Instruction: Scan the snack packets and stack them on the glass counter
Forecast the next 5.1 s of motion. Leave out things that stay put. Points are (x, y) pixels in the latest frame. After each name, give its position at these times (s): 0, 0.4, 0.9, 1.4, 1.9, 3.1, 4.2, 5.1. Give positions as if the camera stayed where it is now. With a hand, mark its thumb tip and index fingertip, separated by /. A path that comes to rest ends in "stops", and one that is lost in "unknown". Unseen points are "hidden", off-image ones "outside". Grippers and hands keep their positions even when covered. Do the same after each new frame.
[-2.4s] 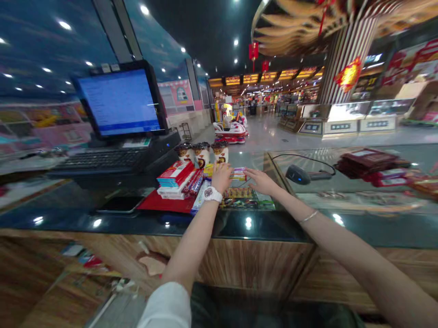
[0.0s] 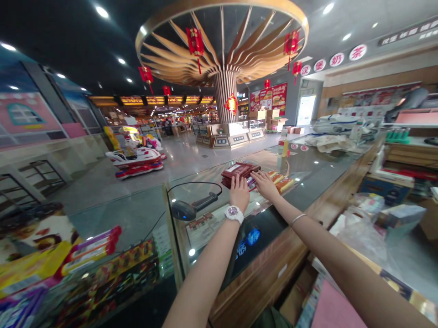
magenta candy stick pack: (250, 180) (251, 181) (252, 183) (228, 187) (178, 208) (139, 230) (135, 226) (121, 227)
black barcode scanner: (188, 210) (188, 210) (188, 210) (188, 210) (188, 210) hidden (195, 212) (159, 219)
left hand: (248, 189)/(246, 179) (247, 188)/(249, 182) (246, 192)/(249, 183) (220, 195)/(225, 186) (171, 217)/(175, 207) (130, 239)/(131, 229) (126, 237)/(126, 229) (114, 239)/(116, 231)
right hand: (258, 183)/(250, 174) (258, 182)/(252, 175) (261, 183)/(254, 178) (240, 187)/(233, 180) (195, 209)/(186, 201) (160, 225)/(150, 213) (204, 216)/(195, 212) (163, 233)/(168, 228)

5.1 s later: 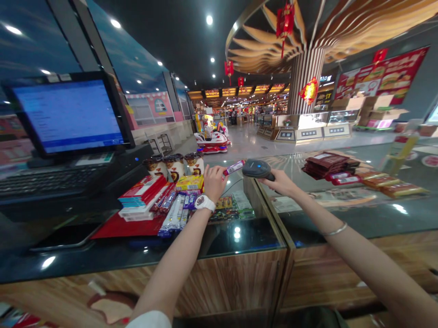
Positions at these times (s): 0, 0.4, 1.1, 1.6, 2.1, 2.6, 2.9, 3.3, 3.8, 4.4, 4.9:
magenta candy stick pack: (233, 168) (229, 169) (229, 168) (231, 168) (236, 168) (240, 171) (241, 171) (243, 171) (249, 172) (222, 170) (214, 174)
black barcode scanner: (258, 169) (255, 173) (255, 173) (255, 172) (265, 172) (270, 179) stops
left hand: (227, 174)/(228, 171) (223, 175)/(224, 172) (223, 175)/(224, 173) (225, 175)/(225, 171) (228, 175)/(228, 169) (232, 176)/(232, 171) (233, 177)/(233, 171) (235, 177)/(235, 172) (239, 177)/(240, 171) (213, 173)/(214, 167) (206, 178)/(210, 173)
right hand: (260, 180)/(260, 179) (259, 183)/(258, 183) (259, 183)/(260, 184) (259, 184)/(255, 172) (272, 183)/(265, 173) (278, 185)/(269, 177) (279, 185)/(269, 178) (269, 174)/(264, 163) (261, 176)/(257, 168) (233, 174)/(231, 167) (226, 176)/(224, 170)

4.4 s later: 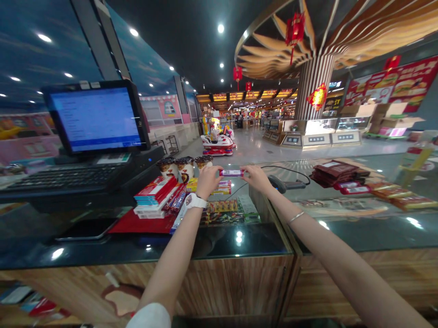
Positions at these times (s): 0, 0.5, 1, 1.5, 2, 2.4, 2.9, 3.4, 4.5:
magenta candy stick pack: (231, 173) (223, 176) stops
left hand: (221, 176)/(223, 170) (214, 180)/(218, 176) (212, 185)/(218, 181) (214, 187)/(219, 181) (216, 188)/(222, 181) (216, 187)/(222, 180) (227, 187)/(229, 178) (270, 196)/(272, 185) (345, 196)/(348, 188)
right hand: (241, 178)/(239, 170) (234, 179)/(231, 174) (232, 183)/(230, 177) (233, 184)/(229, 175) (236, 192)/(229, 176) (236, 192)/(230, 176) (245, 191)/(236, 174) (284, 197)/(275, 181) (361, 192)/(353, 178)

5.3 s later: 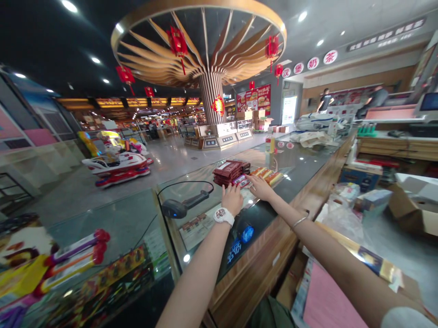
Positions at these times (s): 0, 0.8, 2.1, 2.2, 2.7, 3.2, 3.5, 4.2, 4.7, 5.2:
red candy stick pack: (246, 185) (244, 187) (135, 214) (128, 217) (132, 228) stops
left hand: (241, 195)/(240, 185) (237, 198)/(239, 188) (123, 229)/(126, 216) (116, 233)/(119, 219) (118, 241)/(120, 226) (124, 242)/(123, 228) (123, 242)/(124, 229) (121, 242)/(122, 233) stops
right hand: (252, 188)/(245, 176) (250, 188)/(246, 185) (146, 213)/(140, 208) (139, 215)/(134, 210) (144, 229)/(133, 219) (144, 229)/(136, 221) (145, 229)/(137, 221) (144, 229)/(137, 217) (195, 207)/(184, 198) (196, 216)/(187, 211)

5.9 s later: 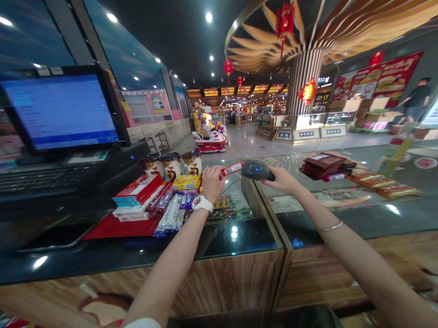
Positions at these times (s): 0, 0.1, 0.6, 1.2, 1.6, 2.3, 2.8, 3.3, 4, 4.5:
red candy stick pack: (232, 169) (231, 169) (227, 168) (225, 170) (225, 169) (231, 168) (235, 172) (237, 171) (244, 173) (232, 172)
black barcode scanner: (257, 170) (256, 172) (253, 174) (253, 175) (253, 175) (261, 175) (270, 179) stops
left hand: (226, 175)/(226, 170) (226, 175)/(226, 170) (222, 176)/(222, 171) (219, 175)/(220, 172) (220, 176)/(220, 172) (224, 174)/(224, 170) (229, 177)/(229, 171) (229, 177)/(230, 171) (234, 178)/(236, 173) (223, 176)/(224, 170)
right hand: (262, 180)/(259, 175) (260, 182)/(257, 176) (257, 184)/(256, 180) (257, 185)/(255, 180) (257, 185)/(255, 180) (269, 182)/(263, 173) (282, 182)/(272, 178) (282, 183)/(271, 177) (259, 179)/(252, 169) (247, 176)/(243, 170)

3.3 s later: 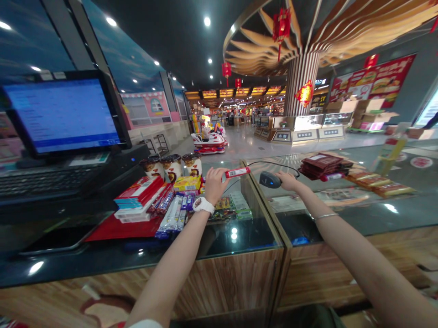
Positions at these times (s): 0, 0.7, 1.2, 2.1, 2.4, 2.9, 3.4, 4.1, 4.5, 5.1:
red candy stick pack: (237, 172) (244, 174) (232, 173) (212, 181) (211, 181) (212, 181) (211, 176) stops
left hand: (229, 178)/(230, 172) (234, 179)/(235, 174) (223, 177)/(224, 171) (202, 186)/(204, 181) (202, 187)/(204, 184) (200, 187)/(206, 185) (205, 184)/(209, 180) (265, 189)/(270, 177) (306, 189)/(311, 178) (327, 182)/(330, 172)
right hand: (281, 183)/(270, 177) (258, 180)/(251, 170) (246, 177)/(243, 171) (224, 185)/(221, 180) (223, 185)/(219, 180) (223, 186)/(218, 179) (223, 185)/(216, 175) (282, 186)/(276, 169) (323, 185)/(319, 169) (335, 180)/(329, 169)

